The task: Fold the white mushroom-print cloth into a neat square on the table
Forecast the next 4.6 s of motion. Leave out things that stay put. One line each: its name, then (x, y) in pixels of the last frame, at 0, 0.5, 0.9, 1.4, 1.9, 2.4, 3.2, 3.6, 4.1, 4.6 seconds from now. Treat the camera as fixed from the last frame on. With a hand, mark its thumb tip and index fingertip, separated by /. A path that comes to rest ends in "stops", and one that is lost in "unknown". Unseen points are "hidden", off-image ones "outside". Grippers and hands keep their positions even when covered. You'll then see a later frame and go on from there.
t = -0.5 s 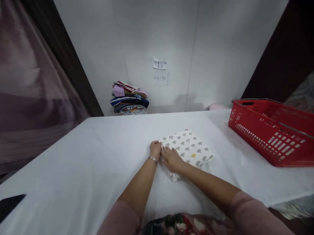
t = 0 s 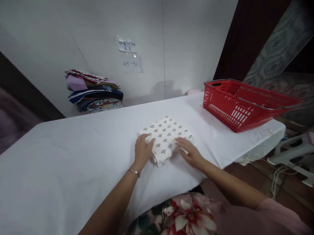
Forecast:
left hand: (152, 141)/(149, 136) (166, 160)/(167, 148) (162, 160)/(166, 150) (161, 161)/(166, 151) (168, 161)/(167, 150) (152, 144)/(151, 140) (158, 139)/(153, 133) (152, 142)/(142, 137) (145, 143)/(136, 137) (147, 146)/(143, 149)
right hand: (181, 150)/(174, 144) (190, 138)/(189, 131) (190, 137)/(186, 132) (192, 138)/(187, 133) (184, 134)/(180, 126) (169, 130)/(167, 124) (170, 123)/(170, 118) (176, 126)/(178, 125) (178, 134)/(180, 129) (151, 135)/(148, 129)

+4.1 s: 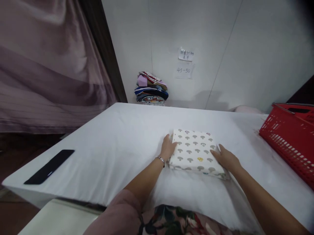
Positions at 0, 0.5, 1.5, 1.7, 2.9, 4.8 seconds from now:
left hand: (176, 143)/(169, 135) (177, 147)/(172, 148) (175, 149)/(173, 149) (176, 148)/(174, 147) (175, 146)/(174, 149) (176, 150)/(173, 143)
right hand: (212, 150)/(216, 146) (183, 139)/(182, 132) (182, 135)/(178, 128) (180, 134)/(175, 128) (176, 134)/(174, 128) unknown

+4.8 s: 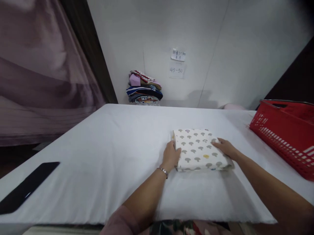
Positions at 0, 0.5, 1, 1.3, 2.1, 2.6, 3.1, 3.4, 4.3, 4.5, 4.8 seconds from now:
white mushroom-print cloth: (200, 149) (210, 145) stops
left hand: (180, 150)/(176, 143) (189, 157)/(189, 156) (189, 157)/(190, 156) (188, 156)/(190, 155) (189, 157)/(191, 156) (189, 157)/(190, 156) (188, 148)/(191, 143) stops

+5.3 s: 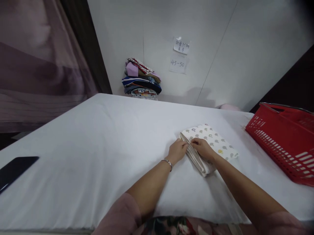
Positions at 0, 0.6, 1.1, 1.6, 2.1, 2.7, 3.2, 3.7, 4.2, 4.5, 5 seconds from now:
left hand: (187, 145)/(188, 148) (186, 140)/(187, 142) (184, 137)/(185, 138) (182, 133)/(182, 136) unknown
right hand: (191, 144)/(190, 146) (193, 139)/(189, 140) (190, 138)/(189, 132) (187, 136)/(186, 130) (194, 140)/(189, 136) (202, 151)/(196, 146) (199, 155)/(198, 155) (202, 155)/(198, 155) (205, 153)/(200, 151) (214, 151)/(212, 146) (213, 151)/(211, 147)

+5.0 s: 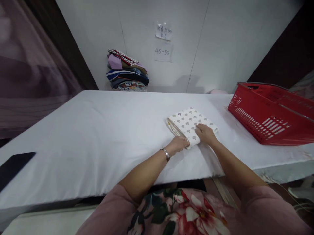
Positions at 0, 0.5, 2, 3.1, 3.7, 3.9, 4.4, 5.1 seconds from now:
white mushroom-print cloth: (191, 125) (191, 125) (188, 127) (187, 131) (188, 129) (187, 131) (185, 129) (188, 128)
left hand: (188, 145)/(187, 145) (187, 145)/(184, 142) (181, 142)/(181, 144) (180, 122)/(175, 115) (177, 113)/(174, 117) (174, 121)/(170, 123) (181, 128)/(178, 120) (176, 126)/(172, 120)
right hand: (196, 130)/(195, 126) (196, 130)/(195, 126) (203, 121)/(204, 121) (184, 114)/(185, 109) (207, 123)/(210, 121) (200, 117)/(201, 113) (183, 123)/(182, 117) (197, 119)/(198, 115)

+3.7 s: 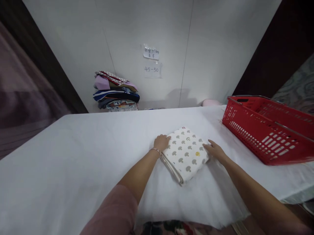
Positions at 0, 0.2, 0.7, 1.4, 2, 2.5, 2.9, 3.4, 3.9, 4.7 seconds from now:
white mushroom-print cloth: (184, 153) (183, 155) (181, 155) (184, 153) (189, 152) (183, 158) (185, 157) (155, 158) stops
left hand: (170, 136)/(167, 140) (167, 146)/(163, 148) (175, 157)/(171, 145) (169, 155)/(165, 146) unknown
right hand: (204, 144)/(207, 140) (196, 137)/(197, 131) (178, 147)/(176, 139) (193, 141)/(193, 135) (198, 146)/(201, 142) unknown

